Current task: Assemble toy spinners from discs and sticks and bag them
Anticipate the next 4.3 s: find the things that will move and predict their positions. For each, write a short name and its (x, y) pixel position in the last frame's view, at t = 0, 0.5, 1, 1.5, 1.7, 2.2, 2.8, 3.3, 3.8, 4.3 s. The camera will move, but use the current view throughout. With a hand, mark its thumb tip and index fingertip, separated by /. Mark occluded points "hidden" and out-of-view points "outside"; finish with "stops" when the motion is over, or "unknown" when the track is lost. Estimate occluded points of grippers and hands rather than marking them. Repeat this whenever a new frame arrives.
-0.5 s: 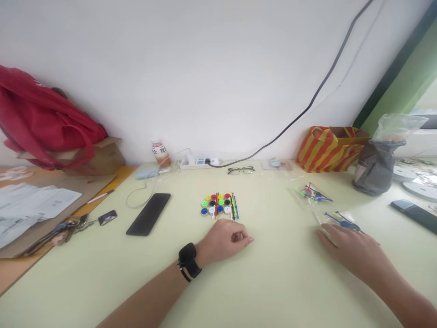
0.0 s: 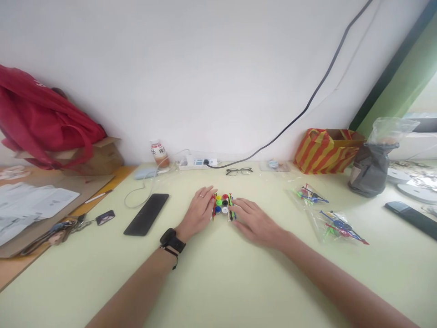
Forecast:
white disc: (225, 210) (231, 211) (238, 211) (238, 211) (237, 213) (233, 221) (240, 227) (241, 222) (238, 216) (242, 220)
white stick: hidden hidden hidden hidden hidden (244, 218) (247, 213) (247, 211) (253, 214) (239, 220)
blue disc: (218, 210) (224, 210) (230, 211) stops
green disc: (218, 203) (224, 203) (230, 204) stops
black disc: (225, 203) (231, 204) (236, 205) stops
pile of colored discs and sticks: (225, 204) (220, 205) (235, 203) stops
left hand: (214, 199)/(220, 191) (214, 203)/(219, 195) (221, 208)/(223, 198) (227, 207)/(231, 194) (236, 221)/(244, 213) (236, 224)/(237, 223) (247, 232)/(247, 228) (244, 226)/(247, 225) (243, 220)/(245, 212) (247, 227)/(250, 220)
right hand: (236, 222)/(227, 211) (225, 209)/(220, 212) (245, 210)/(238, 201) (253, 221)/(244, 211) (251, 228)/(244, 226) (250, 230)/(249, 235) (254, 218)/(254, 222) (252, 214)/(251, 218) (254, 211)/(250, 218) (248, 222)/(242, 216)

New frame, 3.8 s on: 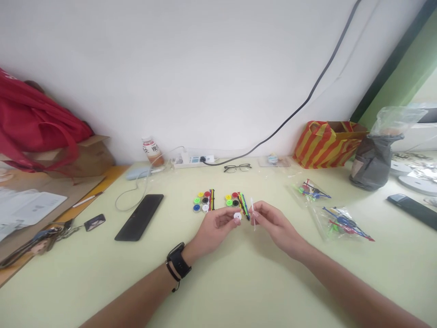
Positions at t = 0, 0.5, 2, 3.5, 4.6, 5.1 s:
white stick: (253, 214) (236, 218) (245, 212) (245, 217) (267, 204) (273, 193)
blue disc: (229, 209) (229, 209) (229, 209) (229, 209) hidden (240, 229)
left hand: (242, 221)/(244, 212) (247, 229)/(250, 221) (242, 229)/(239, 220) (243, 231)/(241, 223) (231, 221)/(235, 213) (240, 231)/(245, 231)
right hand: (254, 211)/(250, 218) (248, 223)/(241, 217) (256, 221)/(250, 199) (247, 225)/(250, 232) (273, 211)/(275, 217) (277, 199)/(280, 202)

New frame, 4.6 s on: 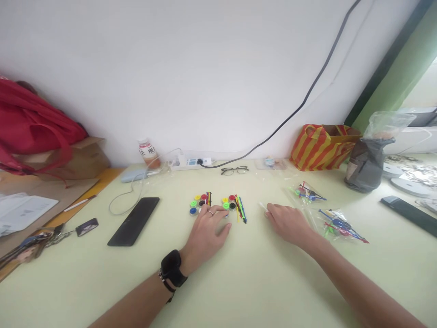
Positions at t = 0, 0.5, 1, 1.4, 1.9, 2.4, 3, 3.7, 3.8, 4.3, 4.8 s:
white stick: (264, 208) (269, 197) (273, 200) stops
blue disc: hidden (237, 233) (241, 234) (238, 230) (235, 221) (239, 225) (238, 231) (241, 229) (240, 227) stops
blue stick: (243, 209) (243, 209) (245, 211) (251, 216) (249, 215) (232, 226) (232, 235) (240, 237) (241, 234) (241, 229) (243, 229)
left hand: (228, 224)/(232, 217) (237, 235)/(242, 234) (239, 237)/(246, 235) (237, 235)/(239, 233) (240, 228)/(239, 220) (244, 232)/(244, 225) (236, 237)/(239, 233) (241, 235)/(242, 226) (241, 234)/(239, 222) (239, 229)/(236, 221) (241, 234)/(239, 223)
right hand: (270, 214)/(272, 220) (274, 202)/(277, 204) (255, 215)/(245, 213) (256, 217)/(251, 220) (258, 215)/(257, 220) (247, 227)/(244, 230) (244, 230)/(244, 228) (251, 220)/(248, 204) (253, 217)/(248, 204) (256, 216)/(266, 241) (244, 228)/(246, 232)

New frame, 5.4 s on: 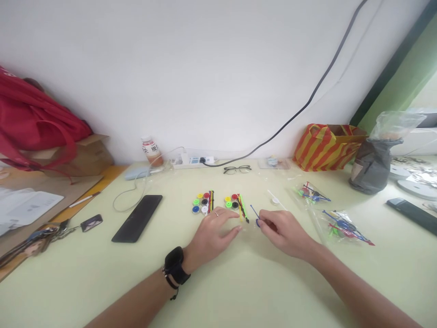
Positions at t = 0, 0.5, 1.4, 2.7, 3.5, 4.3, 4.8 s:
blue disc: (259, 222) (264, 214) (271, 203) hidden (271, 202) stops
blue stick: (256, 215) (261, 215) (270, 202) stops
green disc: (229, 204) (232, 211) (238, 226) (236, 221) (238, 218) (240, 228) (245, 230)
green stick: (242, 206) (242, 206) (242, 206) hidden (237, 218) (242, 229) (245, 230)
left hand: (241, 230)/(241, 219) (235, 228)/(237, 209) (237, 230)/(246, 224) (240, 227)/(239, 219) (241, 224)/(240, 217) (242, 235)/(242, 230) (246, 236)/(248, 233)
right hand: (260, 224)/(270, 232) (267, 222)/(272, 229) (266, 204)/(269, 202) (259, 209)/(255, 205) (256, 222)/(251, 220) (249, 225)/(246, 225) (250, 225)/(248, 223)

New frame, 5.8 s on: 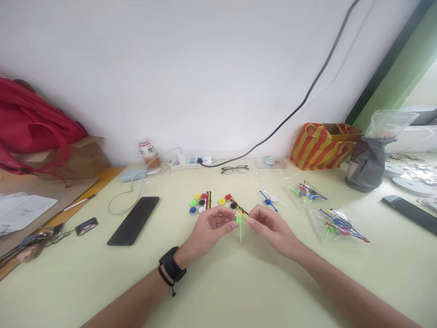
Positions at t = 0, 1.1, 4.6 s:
green disc: (239, 220) (249, 239) hidden
green stick: (240, 227) (246, 232) (268, 202)
left hand: (238, 225)/(236, 218) (227, 219)/(233, 213) (210, 201)/(214, 194)
right hand: (249, 220)/(253, 227) (255, 239)/(263, 248) (255, 211)/(252, 211)

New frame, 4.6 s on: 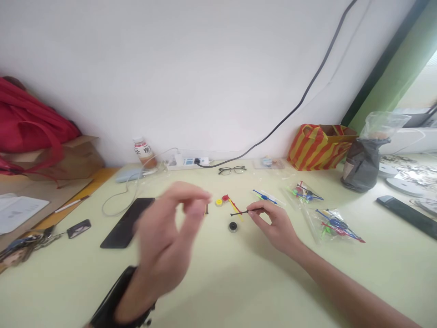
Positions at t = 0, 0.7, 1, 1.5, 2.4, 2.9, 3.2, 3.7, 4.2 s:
black stick: (242, 212) (240, 214) (241, 216) (235, 219) (233, 227) (237, 227) (237, 228) (233, 228) (233, 229)
left hand: (206, 203)/(209, 195) (239, 234)/(233, 219) (231, 226)/(231, 204) (226, 217)/(224, 207) (231, 234)/(238, 227) (232, 238)/(237, 230) (231, 238)/(237, 232) (233, 239)/(237, 223) (216, 214)/(225, 208)
right hand: (252, 212)/(249, 212) (237, 225)/(239, 228) (242, 221)/(239, 228) (243, 220)/(238, 217) (244, 223)/(243, 221) (243, 223)/(244, 227) (243, 225)/(244, 228) (245, 225)/(244, 227) (247, 215)/(265, 239)

